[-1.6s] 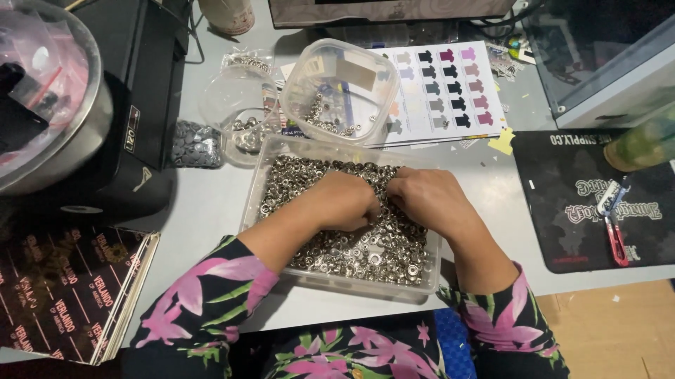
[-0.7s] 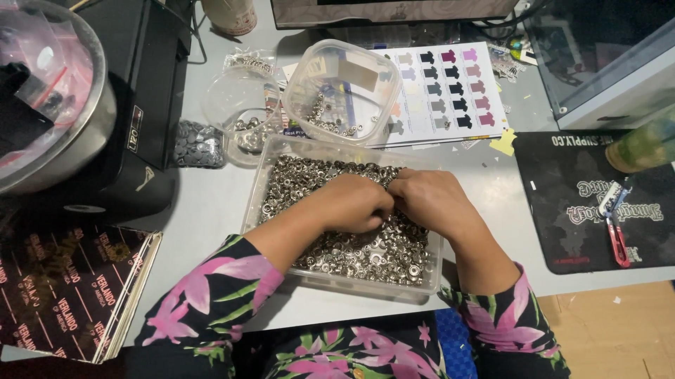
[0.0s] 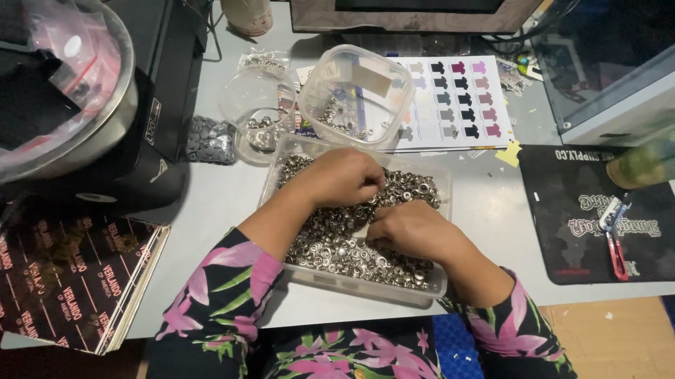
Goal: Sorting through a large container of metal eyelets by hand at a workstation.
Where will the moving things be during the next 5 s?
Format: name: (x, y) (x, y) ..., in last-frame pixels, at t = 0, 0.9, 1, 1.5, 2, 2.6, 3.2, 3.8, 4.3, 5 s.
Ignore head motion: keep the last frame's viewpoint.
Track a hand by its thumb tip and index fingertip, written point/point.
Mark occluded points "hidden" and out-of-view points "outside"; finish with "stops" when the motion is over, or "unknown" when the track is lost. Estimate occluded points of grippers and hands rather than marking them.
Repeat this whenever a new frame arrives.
small silver metal eyelet: hidden hidden hidden (394, 182) (374, 126) (369, 129) hidden hidden hidden hidden
left hand: (376, 189)/(380, 192) (389, 173)/(394, 174) (385, 184)/(384, 184) (392, 188)/(397, 182) (368, 134)/(376, 129) (365, 134)/(370, 131) (388, 175)/(389, 177) (355, 117)/(360, 119) (345, 111)/(349, 115) (398, 229)/(416, 228)
right hand: (381, 243)/(376, 244) (391, 234)/(387, 235) (391, 235)/(387, 229) (395, 184)/(393, 180) (383, 211)/(381, 210) (389, 225)/(385, 225) (393, 189)/(398, 188) (387, 209)/(382, 207) (392, 214)/(387, 213) (414, 184)/(411, 182)

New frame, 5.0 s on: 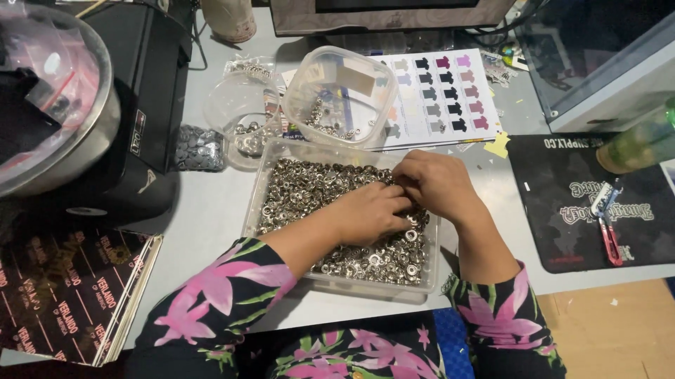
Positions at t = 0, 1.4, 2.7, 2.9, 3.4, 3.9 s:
left hand: (389, 227)/(408, 225) (365, 215)/(373, 219) (347, 209)/(349, 212) (352, 212)/(354, 213) (359, 211)/(360, 218) (368, 188)/(374, 182)
right hand: (403, 181)/(400, 179) (395, 214)/(390, 214) (394, 212)/(391, 217) (398, 206)/(392, 211) (395, 211)/(386, 213) (392, 210)/(386, 209)

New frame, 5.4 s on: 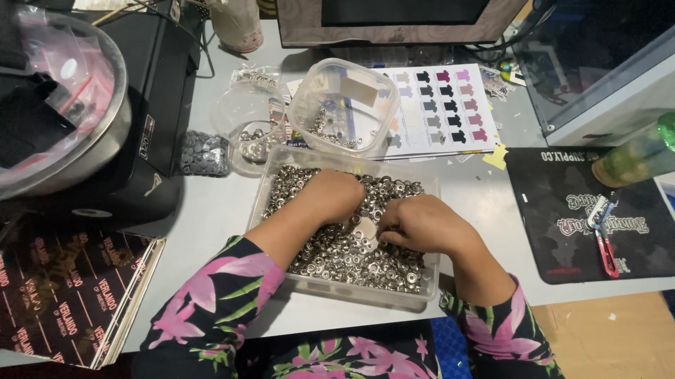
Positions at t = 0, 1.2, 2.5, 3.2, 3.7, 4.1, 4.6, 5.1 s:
left hand: (345, 208)/(346, 209) (344, 199)/(345, 202) (363, 195)/(362, 194) (374, 202)/(373, 207) (363, 228)/(376, 232) (361, 231)/(368, 234) (377, 235)/(381, 232) (373, 219)/(379, 220)
right hand: (380, 236)/(383, 234) (381, 233)/(380, 231) (395, 202)/(396, 199) (391, 221)/(394, 222) (399, 211)/(396, 220) (399, 216)/(394, 218) (402, 233)/(393, 239) (398, 223)/(398, 225)

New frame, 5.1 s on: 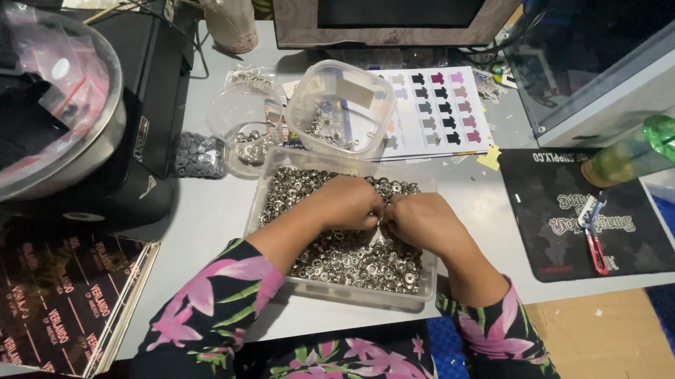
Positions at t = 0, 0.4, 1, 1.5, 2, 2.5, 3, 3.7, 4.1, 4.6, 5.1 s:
small silver metal eyelet: (377, 216) (333, 143) hidden hidden hidden hidden hidden hidden hidden hidden hidden
left hand: (372, 221)/(377, 222) (342, 142)/(344, 140) (348, 147)/(350, 148) (347, 201)/(348, 198) (360, 216)/(364, 214) (378, 197)/(383, 193) (335, 143)/(340, 140) (370, 228)/(373, 226) (363, 219)/(369, 219) (341, 214)/(347, 212) (348, 211)/(357, 213)
right hand: (396, 224)/(396, 227) (395, 226)/(394, 231) (386, 226)/(381, 236) (388, 226)/(385, 229) (391, 226)/(388, 227) (388, 190)/(384, 190) (396, 190)/(388, 186) (394, 194)/(390, 192) stops

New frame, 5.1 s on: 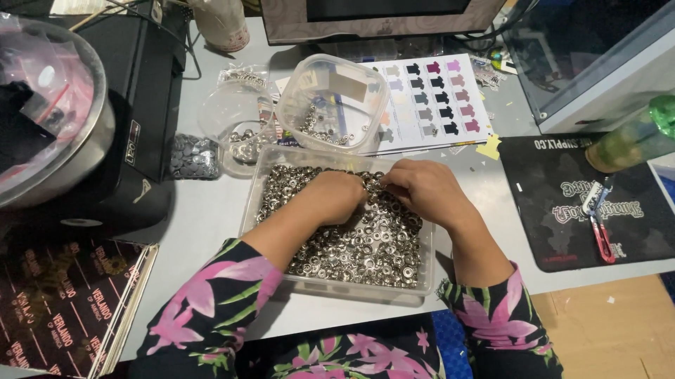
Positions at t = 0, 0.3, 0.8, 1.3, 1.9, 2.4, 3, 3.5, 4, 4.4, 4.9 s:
left hand: (345, 206)/(355, 207) (325, 202)/(328, 206) (318, 187)/(319, 189) (350, 213)/(352, 209) (366, 213)/(371, 204) (348, 209)/(349, 206) (383, 219)/(382, 224) (391, 205)/(385, 206) (335, 132)/(334, 130) (344, 138)/(349, 142) (368, 186)/(366, 187)
right hand: (392, 189)/(385, 188) (393, 193)/(388, 190) (393, 212)/(382, 203) (384, 261)/(379, 265) (403, 185)/(396, 185) (400, 218)/(388, 207) (399, 194)/(393, 195) (401, 190)/(398, 193) (403, 208)/(387, 194) (399, 209)/(385, 202) (417, 178)/(406, 176)

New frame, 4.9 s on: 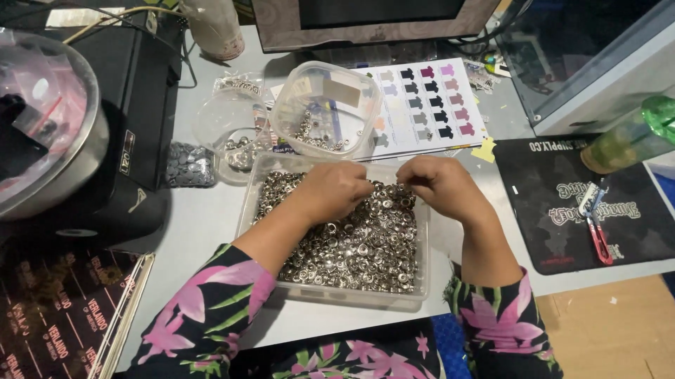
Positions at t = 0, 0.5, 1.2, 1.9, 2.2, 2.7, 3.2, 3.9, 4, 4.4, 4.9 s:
left hand: (363, 193)/(362, 194) (348, 216)/(354, 214) (345, 194)/(343, 196) (390, 215)/(389, 217) (384, 211)/(385, 212) (326, 132)/(327, 137) (326, 136)/(321, 150) (374, 186)/(369, 187) (372, 200)/(370, 198) (369, 212)/(369, 212) (361, 206)/(367, 203)
right hand: (412, 185)/(401, 183) (406, 186)/(394, 185) (405, 188)/(393, 187) (396, 183)/(390, 178) (397, 184)/(390, 179) (400, 202)/(392, 208) (400, 203)/(387, 215) (412, 196)/(399, 191) (409, 193)/(398, 191) (404, 194)/(395, 190) (399, 194)/(391, 191)

